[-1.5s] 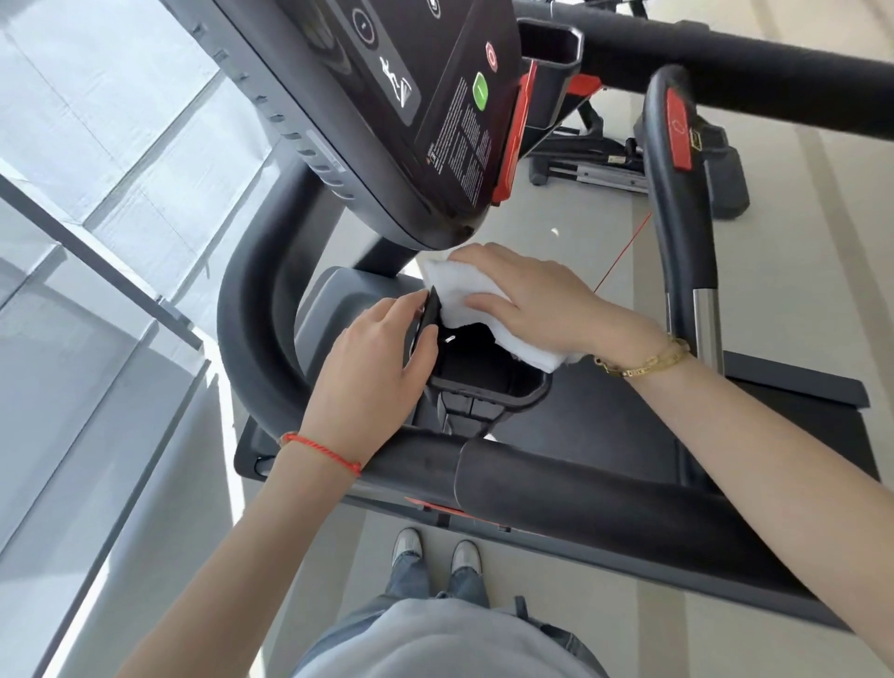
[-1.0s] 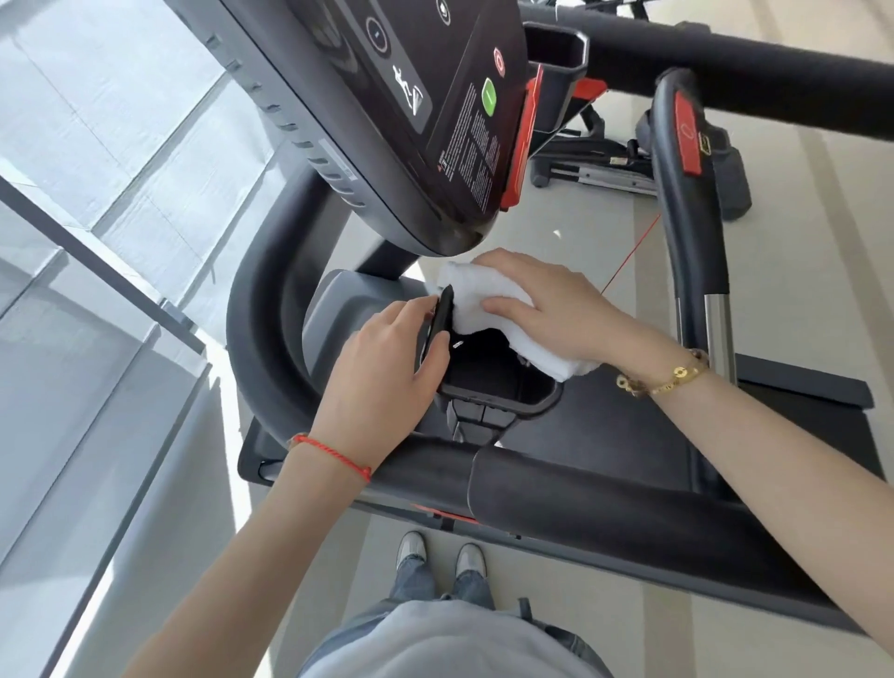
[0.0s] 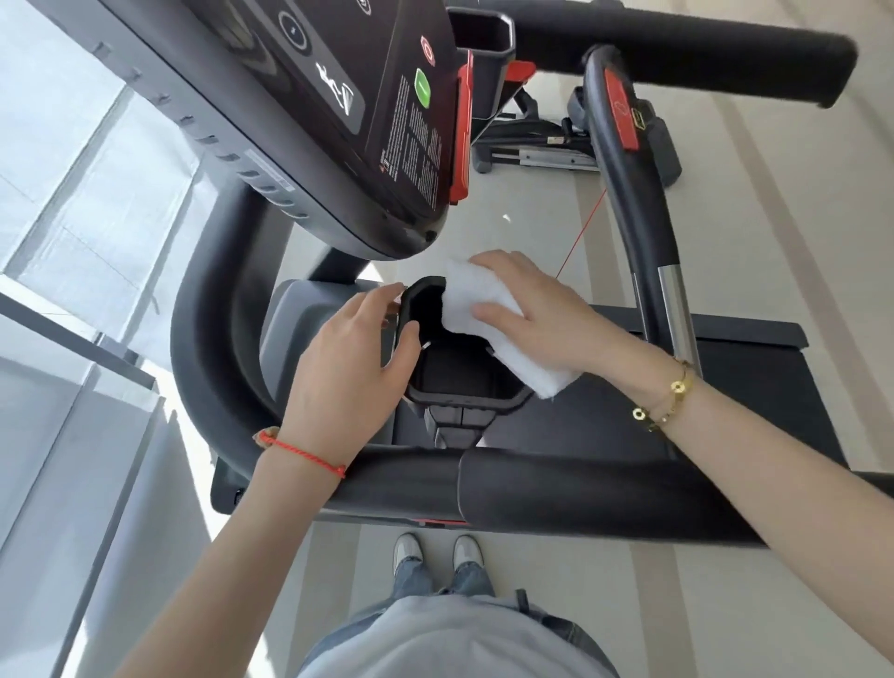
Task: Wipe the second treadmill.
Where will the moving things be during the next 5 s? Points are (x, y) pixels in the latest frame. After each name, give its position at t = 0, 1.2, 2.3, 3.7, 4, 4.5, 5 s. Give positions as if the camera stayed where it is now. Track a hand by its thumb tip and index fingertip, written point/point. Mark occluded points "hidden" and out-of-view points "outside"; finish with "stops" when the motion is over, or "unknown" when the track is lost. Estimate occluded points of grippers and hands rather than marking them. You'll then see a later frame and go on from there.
white cloth: (496, 319) (537, 357) (499, 400) (454, 308) (488, 317) (484, 319) (489, 324)
left hand: (412, 323)/(401, 282) (409, 319)/(404, 291) (387, 319)/(397, 299) (407, 330)/(398, 300) stops
right hand: (471, 300)/(466, 258) (537, 344)/(522, 286) (477, 415)/(470, 388) (442, 293)/(415, 260) (482, 303)/(456, 260) (481, 304)/(455, 260) (482, 304)/(463, 263)

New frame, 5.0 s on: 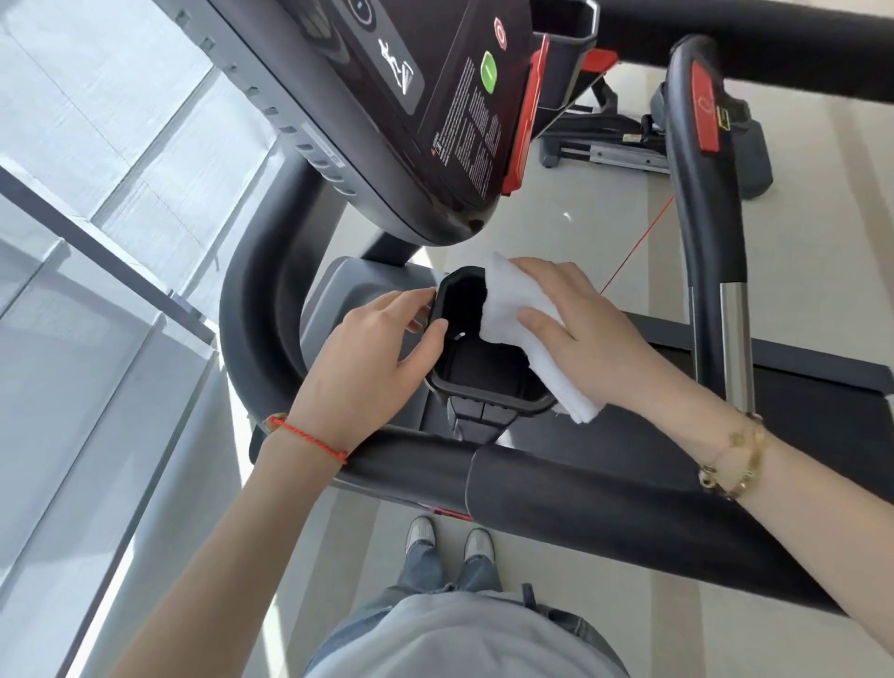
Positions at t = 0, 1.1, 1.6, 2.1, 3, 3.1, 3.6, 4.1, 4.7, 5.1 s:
white cloth: (527, 324) (532, 331) (514, 323) (525, 321) (538, 337) (545, 364) (476, 404) (471, 401) (449, 365) (511, 361)
left hand: (441, 318)/(439, 289) (448, 321)/(450, 281) (449, 318)/(446, 279) (447, 317)/(447, 275) (447, 322)/(447, 279) (447, 319)/(447, 279) (431, 300)/(444, 282) (417, 297)/(443, 280) (378, 302)/(400, 283) (431, 309)/(440, 276)
right hand: (522, 303)/(507, 259) (522, 304)/(531, 253) (519, 310)/(503, 255) (519, 299)/(509, 256) (531, 320)/(560, 275) (540, 346)/(573, 294) (438, 391)/(444, 368) (431, 393)/(452, 381) (409, 320)/(445, 339) (506, 352)/(500, 312)

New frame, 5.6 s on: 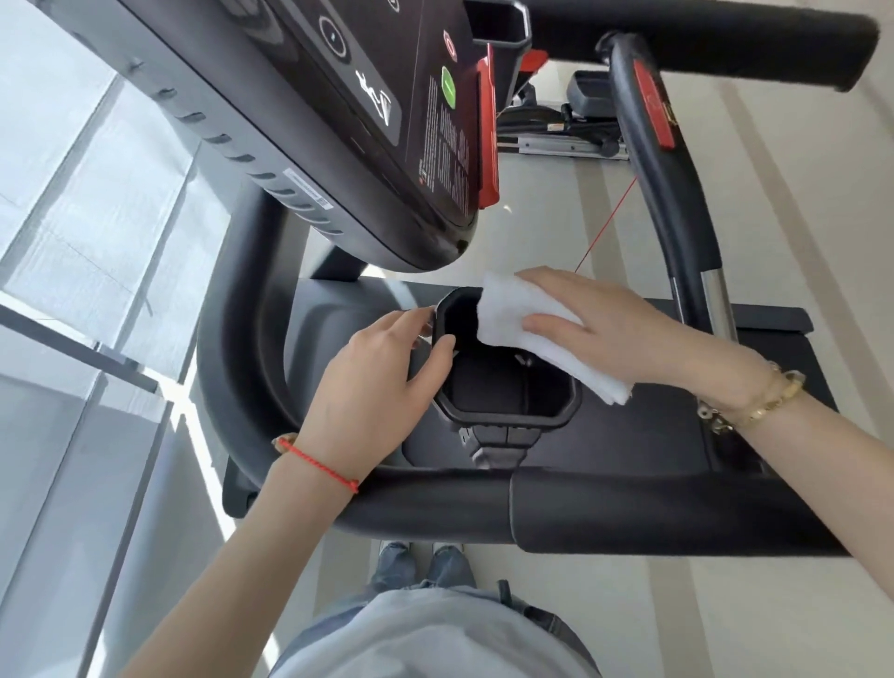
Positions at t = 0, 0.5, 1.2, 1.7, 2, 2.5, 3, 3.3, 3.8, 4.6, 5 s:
white cloth: (531, 324) (534, 330) (541, 349) (542, 341) (561, 358) (505, 421) (500, 415) (528, 416) (534, 413) (529, 329) (535, 338)
right hand: (522, 315)/(505, 278) (523, 314)/(507, 277) (524, 335)/(544, 273) (522, 325)/(542, 276) (568, 340)/(557, 279) (474, 424)/(497, 420) (465, 426)/(494, 416) (518, 449)/(501, 411) (523, 450)/(493, 399) (517, 310)/(503, 279) (528, 316)/(515, 275)

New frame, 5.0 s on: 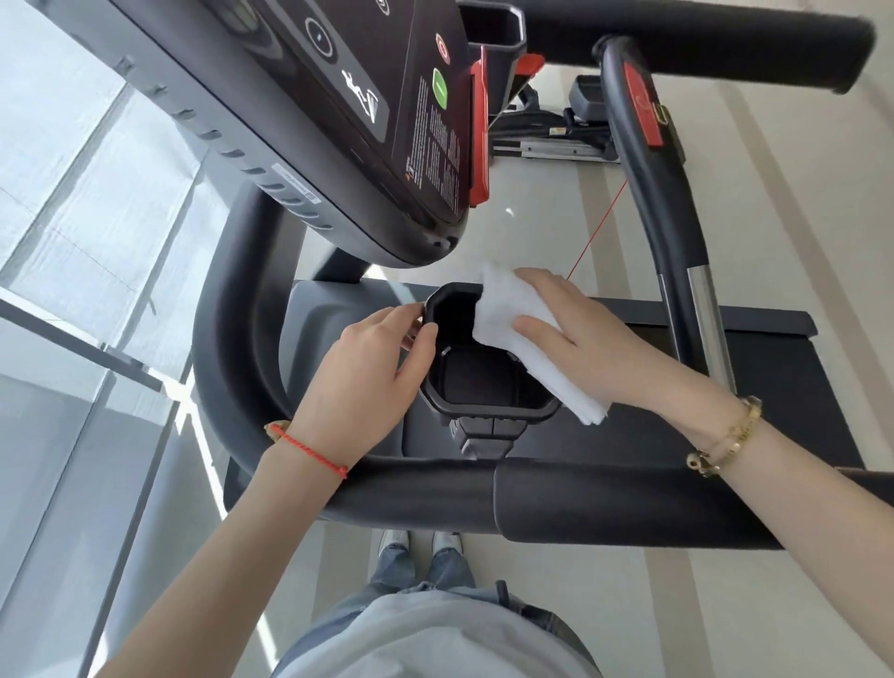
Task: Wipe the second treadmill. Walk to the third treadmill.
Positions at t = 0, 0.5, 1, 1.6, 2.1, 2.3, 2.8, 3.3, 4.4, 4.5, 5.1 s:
white cloth: (524, 333) (524, 336) (533, 356) (530, 499) (576, 500) (650, 510) (893, 530) outside outside outside outside
left hand: (429, 325)/(428, 318) (430, 324)/(432, 321) (429, 324)/(428, 332) (435, 398)/(445, 359) (491, 464)/(505, 434) (543, 477)/(555, 447) (764, 523)/(762, 483) outside outside outside outside
right hand: (516, 311)/(505, 271) (520, 322)/(514, 270) (522, 343)/(548, 287) (522, 513)/(498, 431) (538, 516)/(558, 454) (617, 520)/(631, 461) outside/(882, 471) outside outside outside outside

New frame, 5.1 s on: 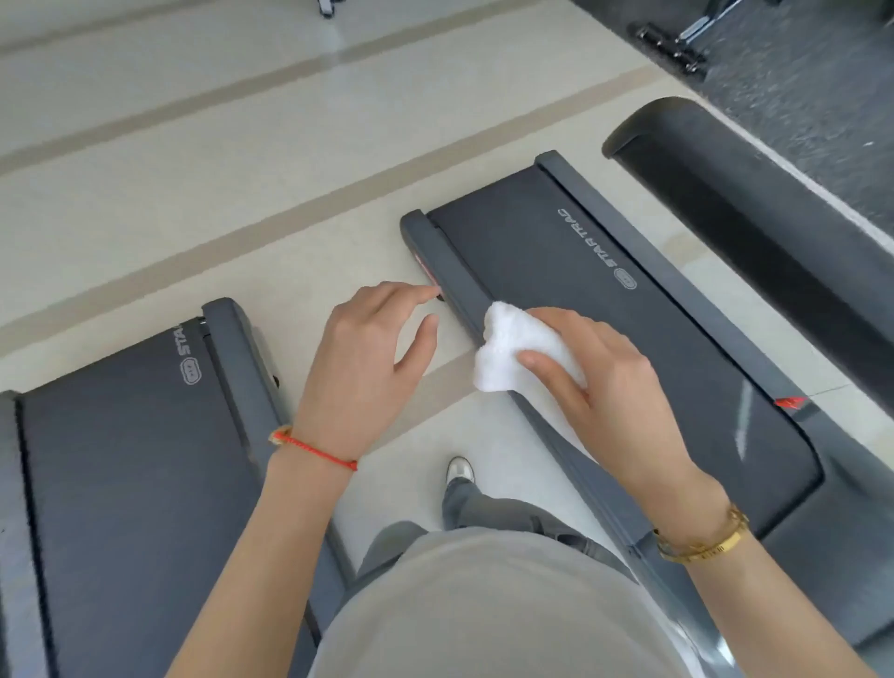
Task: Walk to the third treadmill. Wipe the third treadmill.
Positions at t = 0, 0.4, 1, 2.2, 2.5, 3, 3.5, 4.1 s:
white cloth: (524, 356) (636, 270) (794, 97) (756, 167) (712, 138) (724, 147) (722, 151) outside
left hand: (425, 321)/(432, 296) (554, 229)/(566, 213) (649, 105)/(669, 89) (667, 100)/(687, 110) (658, 103)/(682, 109) (658, 103)/(682, 107) (679, 107)/(698, 117) (799, 178)/(794, 200)
right hand: (528, 349)/(531, 324) (649, 257)/(654, 243) (819, 76)/(854, 65) (783, 130)/(768, 173) (706, 113)/(728, 125) (726, 122)/(740, 140) (718, 126)/(746, 136) outside

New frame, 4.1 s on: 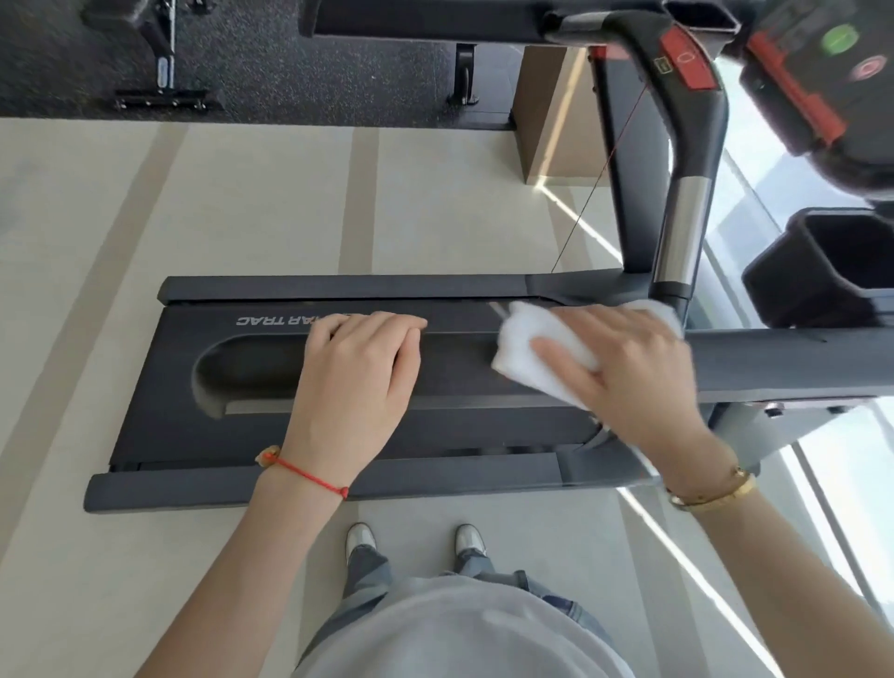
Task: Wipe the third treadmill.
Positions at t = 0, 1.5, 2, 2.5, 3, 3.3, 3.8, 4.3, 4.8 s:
white cloth: (562, 350) (603, 353) (857, 344) (871, 345) outside outside (829, 234) (825, 237) (833, 238)
left hand: (404, 331)/(418, 334) (518, 334)/(517, 337) (666, 340)/(655, 336) (738, 329)/(726, 329) (752, 328)/(745, 331) (806, 281)/(788, 272) (815, 238)/(773, 219) (834, 243)/(789, 230) (833, 244)/(798, 220)
right hand: (547, 326)/(560, 328) (578, 348)/(598, 322) (858, 318)/(846, 332) (862, 336)/(851, 324) (878, 374)/(874, 324) outside (833, 232)/(821, 202) (834, 228)/(814, 199) (847, 233)/(836, 193)

